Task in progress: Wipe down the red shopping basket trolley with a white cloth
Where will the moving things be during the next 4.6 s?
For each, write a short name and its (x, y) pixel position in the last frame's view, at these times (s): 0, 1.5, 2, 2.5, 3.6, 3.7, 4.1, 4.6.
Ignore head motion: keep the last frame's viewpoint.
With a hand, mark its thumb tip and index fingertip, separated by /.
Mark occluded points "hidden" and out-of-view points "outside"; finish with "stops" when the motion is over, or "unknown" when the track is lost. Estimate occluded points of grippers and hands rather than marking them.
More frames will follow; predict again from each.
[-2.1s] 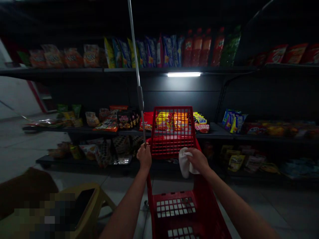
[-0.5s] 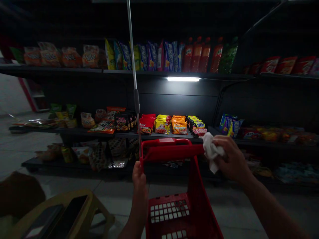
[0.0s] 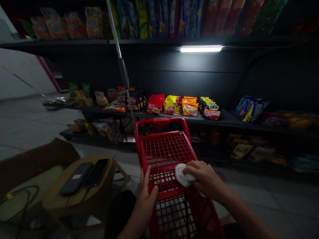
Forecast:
white cloth: (184, 175) (183, 177) (183, 175) (191, 180) (201, 185) (201, 183) (195, 165) (186, 157)
red shopping basket trolley: (172, 183) (166, 183) (168, 183) (171, 189) (188, 187) (190, 188) (196, 192) (197, 192)
left hand: (154, 185)/(149, 168) (167, 159)/(164, 156) (168, 168)/(164, 163) (168, 162)/(163, 163) (175, 193)/(180, 189) (177, 196)/(180, 191) (182, 200)/(185, 195) (183, 202)/(185, 196)
right hand: (197, 177)/(185, 173) (189, 184)/(179, 180) (190, 181)/(181, 174) (189, 194)/(181, 185) (196, 197)/(190, 190) (197, 189)/(191, 184) (192, 172)/(186, 165) (183, 163)/(177, 160)

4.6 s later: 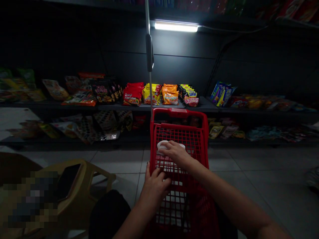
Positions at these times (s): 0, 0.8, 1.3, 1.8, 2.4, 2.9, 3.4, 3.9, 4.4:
white cloth: (168, 147) (168, 129) (171, 133) (172, 130) (179, 134) (181, 136) (188, 148) (159, 135) (170, 154)
red shopping basket trolley: (180, 178) (172, 180) (170, 179) (171, 177) stops
left hand: (168, 190)/(170, 185) (165, 193)/(166, 189) (166, 194)/(165, 190) (166, 191)/(165, 189) (167, 189)/(166, 187) stops
right hand: (166, 153)/(159, 151) (168, 135)/(164, 131) (159, 131)/(154, 127) (157, 133)/(154, 129) (163, 129)/(161, 129) (178, 129)/(173, 127) (182, 134)/(182, 134) (145, 134)/(141, 132) (172, 140)/(169, 130)

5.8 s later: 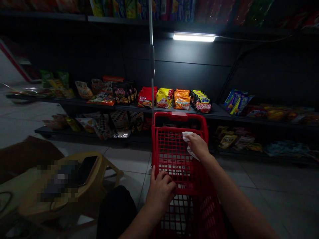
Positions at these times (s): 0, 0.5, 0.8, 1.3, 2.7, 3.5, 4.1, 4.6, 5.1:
white cloth: (190, 145) (165, 142) (173, 143) (162, 144) (163, 138) (168, 142) (172, 144) (178, 144) (182, 144)
right hand: (189, 141)/(185, 137) (164, 138)/(159, 134) (170, 137)/(168, 135) (160, 141)/(156, 140) (164, 136)/(162, 133) (166, 136)/(164, 134) (170, 137)/(168, 135) (177, 139)/(173, 134) (179, 138)/(176, 134)

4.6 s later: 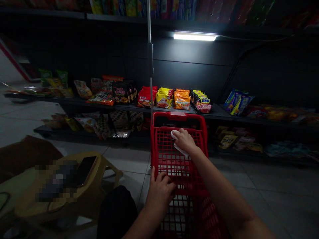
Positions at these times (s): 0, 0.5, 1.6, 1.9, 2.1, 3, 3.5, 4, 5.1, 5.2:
white cloth: (179, 144) (182, 145) (191, 142) (188, 149) (191, 141) (194, 146) (200, 143) (204, 141) (160, 145) (162, 147)
right hand: (178, 139)/(174, 134) (180, 139)/(176, 134) (187, 135)/(184, 131) (183, 139)/(181, 136) (188, 134)/(186, 132) (190, 139)/(189, 136) (198, 135)/(195, 132) (199, 133)/(198, 131) (158, 140)/(157, 136) (158, 137)/(158, 135)

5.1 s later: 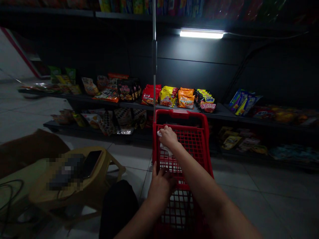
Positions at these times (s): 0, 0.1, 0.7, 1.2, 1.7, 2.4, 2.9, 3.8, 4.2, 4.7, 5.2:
white cloth: (163, 143) (165, 145) (176, 139) (176, 145) (182, 143) (182, 149) (188, 147) (196, 145) (198, 142) (205, 146) (207, 157)
right hand: (161, 138)/(160, 135) (162, 135)/(161, 134) (171, 131)/(170, 131) (175, 139)/(171, 133) (179, 134)/(177, 131) (181, 141)/(178, 138) (186, 141)/(183, 136) (193, 136)/(190, 134) (195, 134)/(193, 133) (199, 136)/(198, 135) (200, 144)/(199, 143)

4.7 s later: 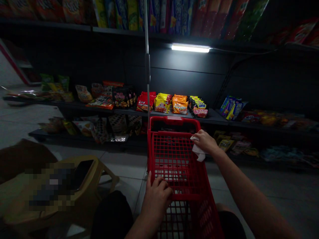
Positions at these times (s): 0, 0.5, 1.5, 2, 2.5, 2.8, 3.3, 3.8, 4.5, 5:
white cloth: (198, 149) (200, 160) (185, 154) (180, 156) (175, 156) (173, 157) (166, 155) (160, 155) stops
right hand: (192, 141)/(191, 139) (193, 148)/(192, 147) (183, 145)/(181, 143) (178, 149)/(176, 146) (172, 146)/(171, 146) (170, 147)/(168, 146) (165, 147)/(163, 143) (159, 148)/(156, 144) (160, 159)/(157, 149) (159, 154)/(159, 150)

